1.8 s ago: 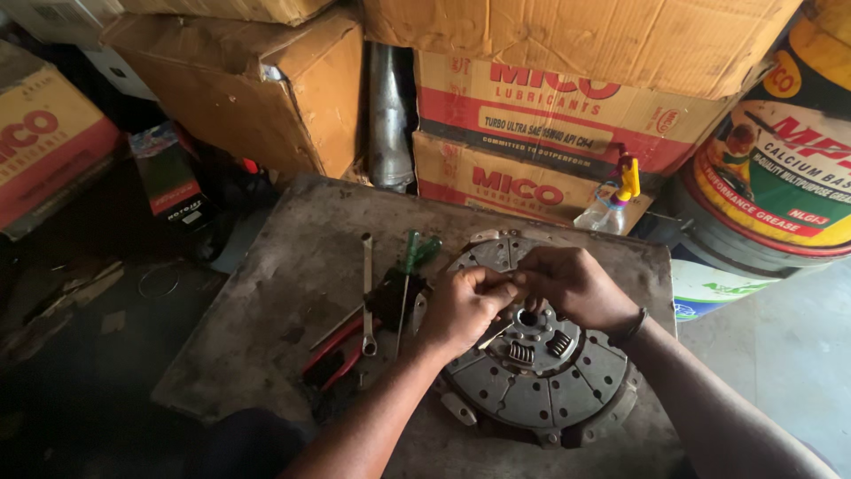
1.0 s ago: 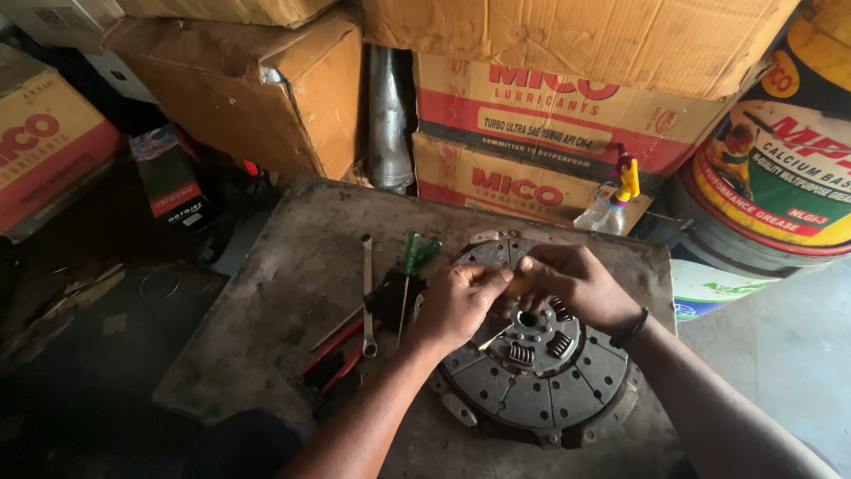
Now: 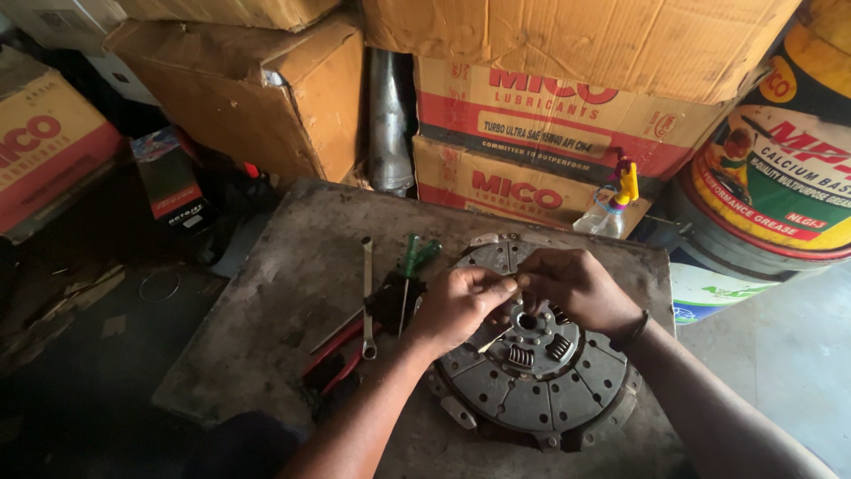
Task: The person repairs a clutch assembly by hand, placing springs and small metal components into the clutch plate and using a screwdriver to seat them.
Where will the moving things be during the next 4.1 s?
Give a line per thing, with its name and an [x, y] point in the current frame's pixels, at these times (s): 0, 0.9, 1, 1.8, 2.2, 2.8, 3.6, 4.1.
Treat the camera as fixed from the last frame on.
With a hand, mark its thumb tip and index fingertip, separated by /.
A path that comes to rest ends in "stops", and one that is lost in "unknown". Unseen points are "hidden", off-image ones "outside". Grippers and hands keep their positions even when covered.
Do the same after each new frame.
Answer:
small metal pin: [517, 281] [512, 279] [512, 278] [515, 293] [520, 276] [514, 274] [506, 270] [510, 259]
left hand: [513, 286]/[514, 295] [512, 283]/[516, 287] [512, 284]/[515, 290] [511, 302]/[515, 303] [515, 290]/[513, 293] [508, 281]/[503, 274] [498, 270]/[503, 276] [478, 271]/[470, 260]
right hand: [524, 283]/[518, 285] [520, 279]/[514, 284] [521, 280]/[514, 284] [524, 299]/[517, 289] [525, 288]/[512, 276] [518, 283]/[512, 270] [515, 270]/[505, 256] [514, 258]/[516, 246]

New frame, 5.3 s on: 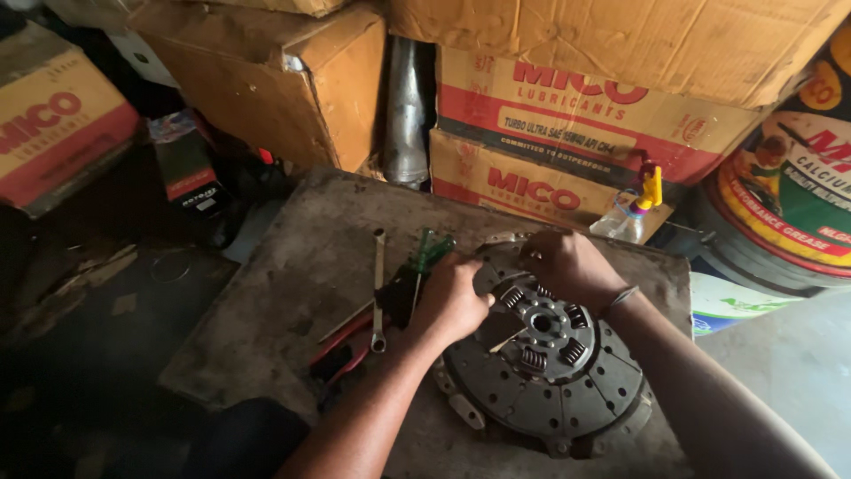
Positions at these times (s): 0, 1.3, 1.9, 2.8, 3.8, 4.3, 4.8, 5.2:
small metal pin: [535, 257] [530, 258] [528, 258] [539, 257] [538, 255] [588, 267] [596, 274] [601, 278]
left hand: [492, 298]/[484, 267] [493, 297]/[490, 262] [490, 295]/[484, 264] [489, 296]/[490, 266] [598, 437]/[558, 342] [478, 402]/[498, 313] [573, 399]/[538, 321] [571, 371]/[541, 314]
right hand: [524, 262]/[524, 258] [522, 266]/[522, 257] [523, 268]/[518, 260] [527, 265]/[524, 258] [528, 265]/[528, 257] [580, 277]/[580, 274] [589, 280]/[590, 278] [602, 284]/[592, 284]

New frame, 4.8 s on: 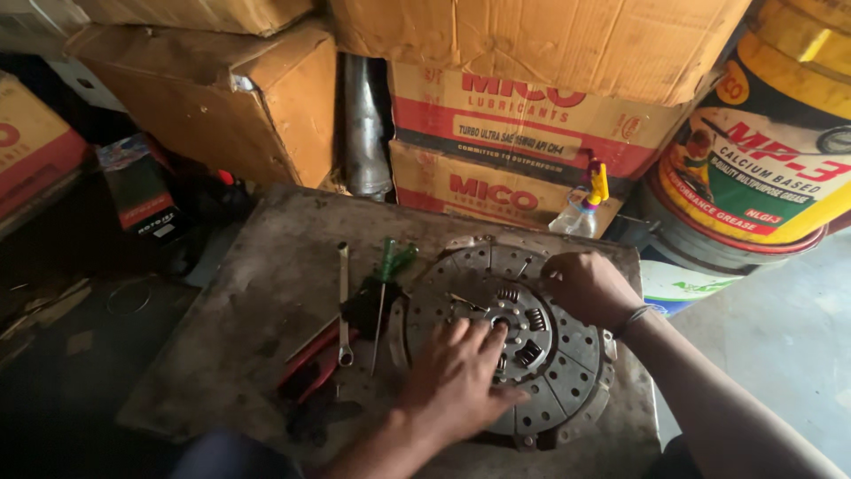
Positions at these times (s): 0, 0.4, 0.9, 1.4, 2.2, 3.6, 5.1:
small metal pin: [551, 275] [555, 279] [559, 279] [561, 278] [557, 279] [559, 277] [580, 271]
left hand: [532, 398]/[495, 326] [529, 372]/[499, 319] stops
right hand: [544, 282]/[545, 280] [556, 284]/[547, 286] [556, 288]/[550, 285] [554, 287]/[550, 282] [555, 284]/[549, 282] [553, 285]/[550, 280] [566, 280]/[567, 274]

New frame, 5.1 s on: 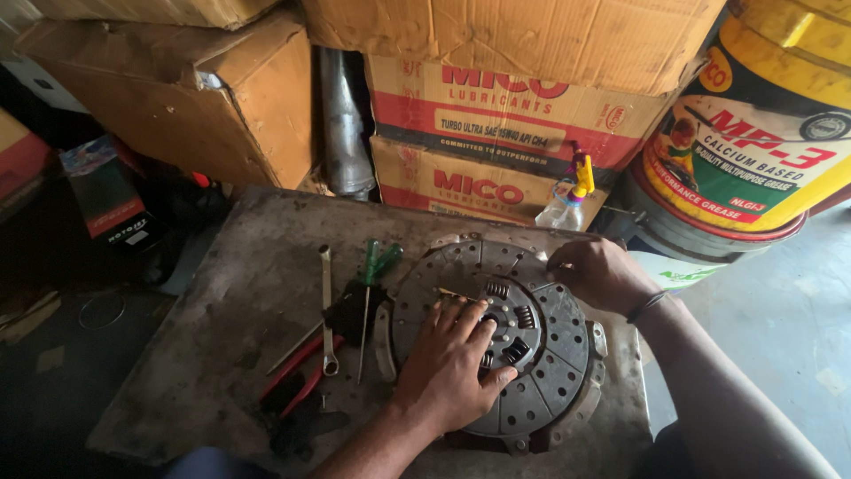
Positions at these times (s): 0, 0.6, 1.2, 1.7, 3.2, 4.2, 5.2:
left hand: [512, 374]/[485, 322] [514, 375]/[487, 324] [513, 375]/[487, 323] [514, 375]/[486, 323] [514, 374]/[488, 322] [515, 374]/[490, 322] [495, 312]/[460, 247]

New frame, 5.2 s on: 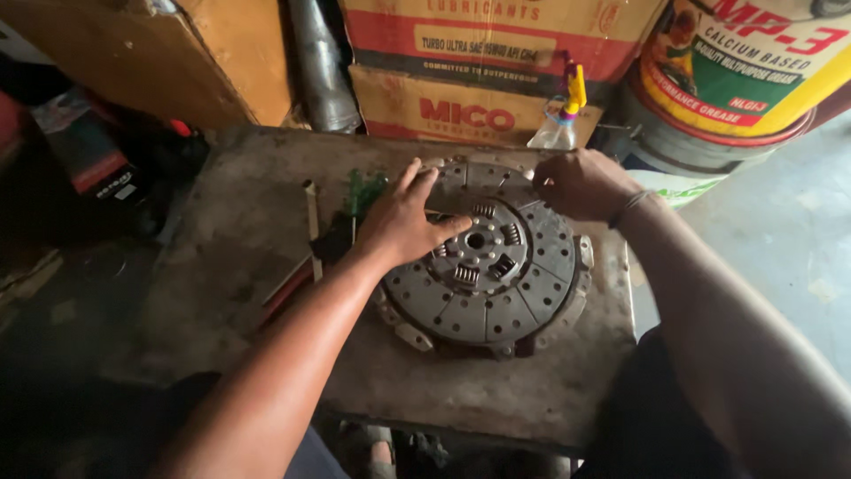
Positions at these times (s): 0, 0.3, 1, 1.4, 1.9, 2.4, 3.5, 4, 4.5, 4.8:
left hand: [471, 225]/[433, 163] [474, 225]/[437, 156] [464, 233]/[418, 171] stops

